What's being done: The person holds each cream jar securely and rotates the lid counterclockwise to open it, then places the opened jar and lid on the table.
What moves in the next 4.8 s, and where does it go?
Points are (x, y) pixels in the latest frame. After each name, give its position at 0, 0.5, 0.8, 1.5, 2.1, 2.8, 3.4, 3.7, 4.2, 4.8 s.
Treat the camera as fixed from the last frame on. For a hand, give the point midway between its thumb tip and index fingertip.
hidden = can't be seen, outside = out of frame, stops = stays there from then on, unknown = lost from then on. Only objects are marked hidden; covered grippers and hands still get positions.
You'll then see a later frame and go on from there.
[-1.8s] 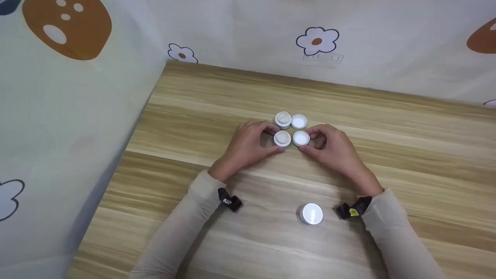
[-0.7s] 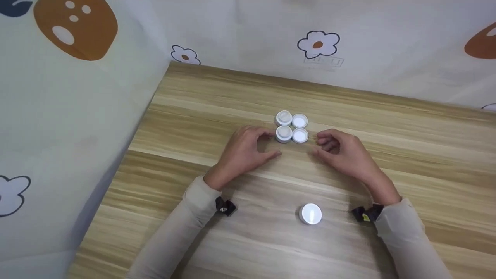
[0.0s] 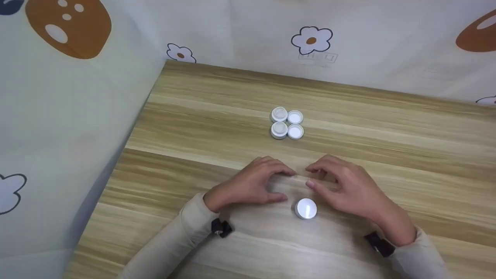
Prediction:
small white cream jar: (305, 210) (305, 210) (305, 210) (305, 207) (305, 198) (298, 173) (296, 166) (296, 165) (294, 159) (297, 151)
white round jar lid: (307, 208) (307, 208) (307, 208) (307, 206) (310, 195) (305, 169) (304, 163) (305, 161) (303, 156) (306, 147)
left hand: (287, 189) (295, 201) (297, 206) (298, 207) (299, 201) (299, 176) (298, 169) (299, 168) (296, 163) (299, 154)
right hand: (304, 179) (303, 201) (303, 207) (299, 210) (302, 200) (300, 173) (298, 165) (297, 162) (296, 157) (302, 149)

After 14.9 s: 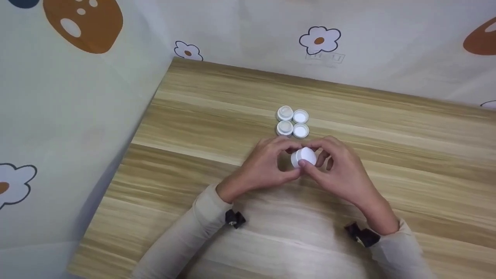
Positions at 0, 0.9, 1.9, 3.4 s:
small white cream jar: (298, 160) (296, 160) (296, 158) (286, 148)
white round jar lid: (307, 157) (305, 157) (309, 150) (305, 147)
left hand: (301, 163) (299, 162) (298, 161) (283, 152)

